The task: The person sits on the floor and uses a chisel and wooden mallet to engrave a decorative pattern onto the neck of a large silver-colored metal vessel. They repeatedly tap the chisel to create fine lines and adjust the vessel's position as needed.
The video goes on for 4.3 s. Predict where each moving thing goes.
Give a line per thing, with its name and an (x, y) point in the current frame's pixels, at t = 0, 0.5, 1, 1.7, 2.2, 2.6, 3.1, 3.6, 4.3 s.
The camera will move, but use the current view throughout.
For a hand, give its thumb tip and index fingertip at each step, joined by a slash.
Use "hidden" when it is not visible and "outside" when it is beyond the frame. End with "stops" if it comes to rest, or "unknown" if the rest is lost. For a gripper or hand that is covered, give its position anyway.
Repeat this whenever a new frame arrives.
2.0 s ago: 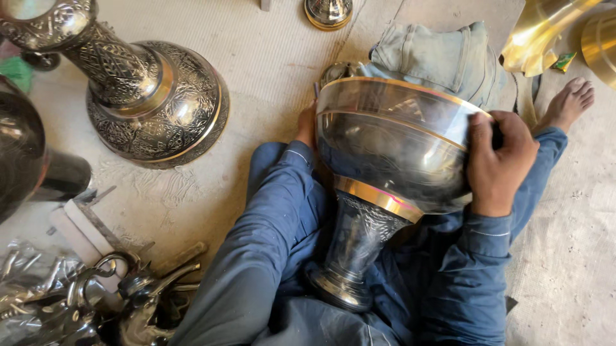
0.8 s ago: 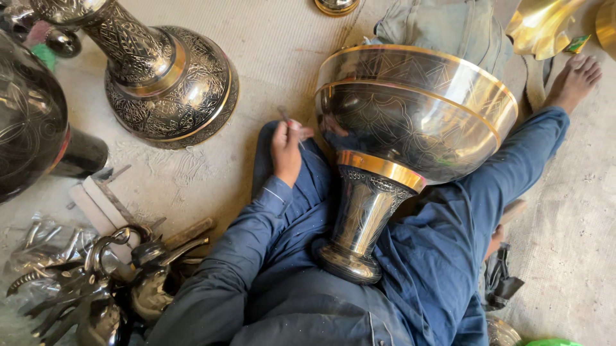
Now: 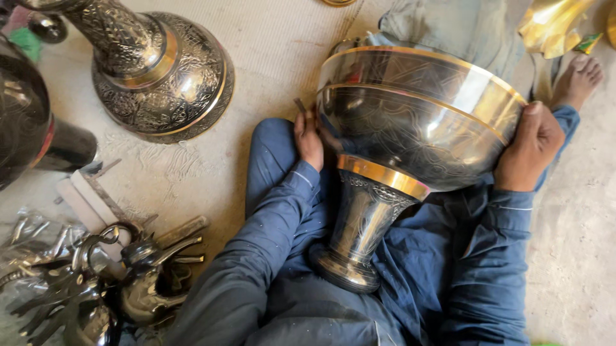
small chisel with red band: (301, 108) (316, 106) (316, 124) (386, 171) (411, 188) (409, 191) (411, 187) (410, 181) (404, 180)
flat wooden mallet stick: hidden hidden hidden (575, 286) (516, 233) (465, 221) (488, 233) (473, 217) (461, 201)
left hand: (308, 105)/(315, 98) (321, 103)/(330, 109) (321, 124)/(321, 115) (388, 188)/(399, 164) (399, 205)/(430, 182) (397, 206)/(429, 184) (399, 203)/(427, 179) (399, 199)/(420, 173) (395, 195)/(413, 169)
right hand: (537, 98)/(521, 130) (488, 73)/(491, 83) (496, 224)/(500, 219) (579, 252)/outside (467, 260)/(486, 251) (472, 268)/(499, 237) (479, 268)/(508, 245) (480, 261)/(498, 229) (487, 254)/(500, 217)

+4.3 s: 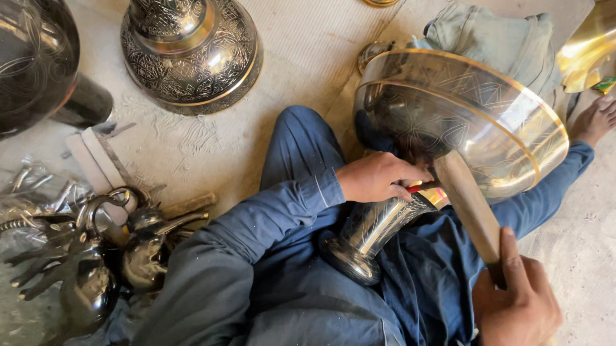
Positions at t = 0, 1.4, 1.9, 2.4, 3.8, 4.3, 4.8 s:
small chisel with red band: (421, 187) (408, 189) (402, 176) (425, 191) (376, 170) (374, 181) (409, 178)
flat wooden mallet stick: (474, 216) (477, 221) (483, 228) (488, 227) (472, 179) (482, 204) (486, 203)
left hand: (409, 201)/(431, 178) (396, 205)/(421, 176) (403, 189)/(409, 170) (412, 205)/(442, 184) (390, 183)/(378, 175) (388, 187)/(380, 172) (407, 193)/(415, 173)
right hand: (491, 270)/(511, 237) (484, 257)/(505, 232) (467, 260)/(503, 240) (482, 265)/(515, 243) (471, 198)/(442, 143) (469, 202)/(436, 154) (529, 247)/(515, 204)

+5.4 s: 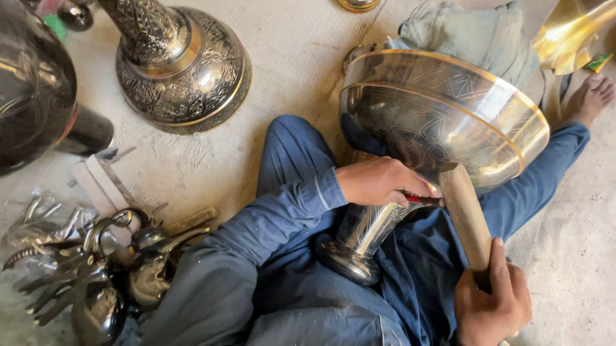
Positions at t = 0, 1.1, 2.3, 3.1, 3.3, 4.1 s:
small chisel with red band: (422, 200) (422, 189) (399, 170) (418, 187) (413, 186) (417, 182)
flat wooden mallet stick: (470, 229) (486, 235) (479, 178) (498, 219) (475, 210) (505, 199)
left hand: (406, 211)/(437, 195) (411, 204)/(437, 180) (400, 191)/(404, 164) (404, 205)/(424, 182) (404, 202)/(423, 174) (404, 198)/(421, 170)
right hand: (476, 270)/(498, 244) (487, 265)/(510, 240) (516, 222)/(504, 184) (497, 255)/(520, 231) (494, 254)/(503, 222) (511, 237)/(526, 205)

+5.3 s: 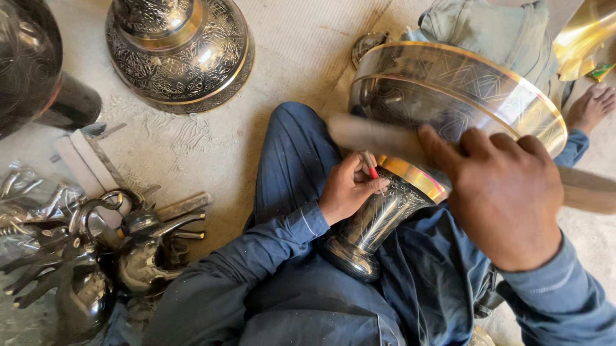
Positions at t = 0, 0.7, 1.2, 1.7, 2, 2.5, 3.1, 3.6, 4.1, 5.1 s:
small chisel with red band: (372, 168) (405, 172) (383, 168) (385, 164) (404, 173) (407, 177) (406, 178) (401, 175) (403, 170) (414, 177)
flat wooden mallet stick: (472, 161) (488, 189) (482, 174) (484, 174) (487, 186) (487, 200) (489, 192) (491, 212) (482, 193) (498, 213)
left hand: (385, 181)/(373, 170) (396, 191)/(410, 163) (387, 188)/(391, 159) (390, 186)/(387, 168) (396, 190)/(408, 160) (402, 191)/(414, 164) (399, 195)/(411, 168) (400, 188)/(407, 168) (403, 188)/(398, 170) (407, 189)/(420, 167)
right hand: (464, 159)/(425, 123) (502, 213)/(500, 177) (501, 209)/(503, 168) (496, 197)/(484, 156) (507, 212)/(498, 172) (503, 219)/(496, 179) (507, 234)/(505, 198) (495, 246)/(514, 218) (505, 234)/(511, 198) (519, 242)/(524, 205)

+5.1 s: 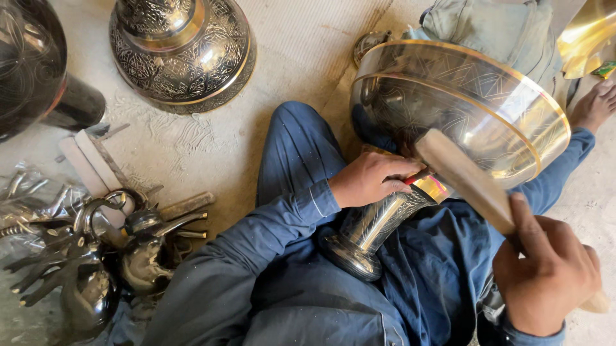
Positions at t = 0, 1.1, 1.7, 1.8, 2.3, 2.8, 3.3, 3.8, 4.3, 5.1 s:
large engraved silver vessel with gold bands: (433, 151) (421, 155) (435, 134) (438, 128) (435, 125) (431, 142) (440, 156) (434, 158) (435, 165) (435, 152)
small chisel with red band: (416, 177) (352, 175) (359, 165) (357, 158) (327, 151) (324, 170) (373, 172) (434, 2) (468, 3) (445, 189)
flat wooden mallet stick: (501, 213) (444, 228) (464, 240) (463, 237) (439, 227) (442, 236) (468, 251) (462, 250) (457, 248) (495, 253)
left hand: (409, 189)/(422, 166) (355, 185)/(361, 184) (360, 179)/(367, 182) (357, 172)/(364, 177) (334, 148)/(338, 160) (325, 181)/(336, 185) (379, 183)/(384, 174) (432, 6)/(423, 9) (469, 16)/(459, 8) (424, 206)/(458, 181)
right hand: (521, 242)/(526, 205) (406, 245)/(428, 214) (436, 257)/(439, 227) (437, 250)/(439, 223) (420, 224)/(418, 208) (419, 234)/(416, 223) (419, 266)/(421, 253) (427, 258)/(424, 250) (421, 260)/(420, 248) (466, 281)/(501, 266)

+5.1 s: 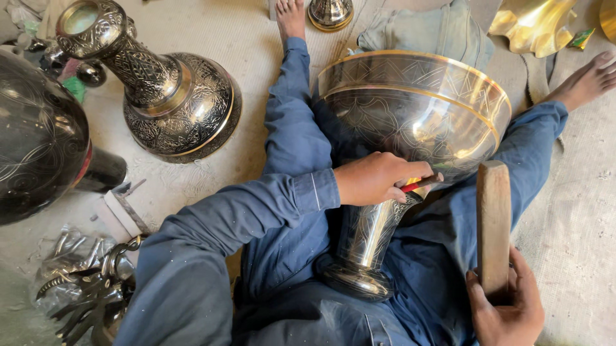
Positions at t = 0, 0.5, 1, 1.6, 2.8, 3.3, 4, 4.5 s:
small chisel with red band: (420, 184) (426, 192) (425, 206) (425, 192) (362, 178) (369, 175) (379, 170) (380, 178)
flat wooden mallet stick: (494, 240) (513, 241) (475, 256) (489, 246) (434, 159) (416, 181) (460, 170) (467, 185)
left hand: (404, 203)/(429, 174) (406, 208)/(434, 187) (401, 216)/(433, 203) (406, 208)/(441, 185) (383, 185)/(366, 180) (378, 188)/(368, 176) (391, 184)/(380, 165) (391, 188)/(380, 172)
right hand: (471, 275)/(503, 253) (489, 284)/(519, 253) (471, 290)/(496, 266) (471, 280)/(509, 252) (445, 170)/(395, 134) (422, 191)/(367, 151) (519, 195)/(478, 155) (522, 207)/(489, 171)

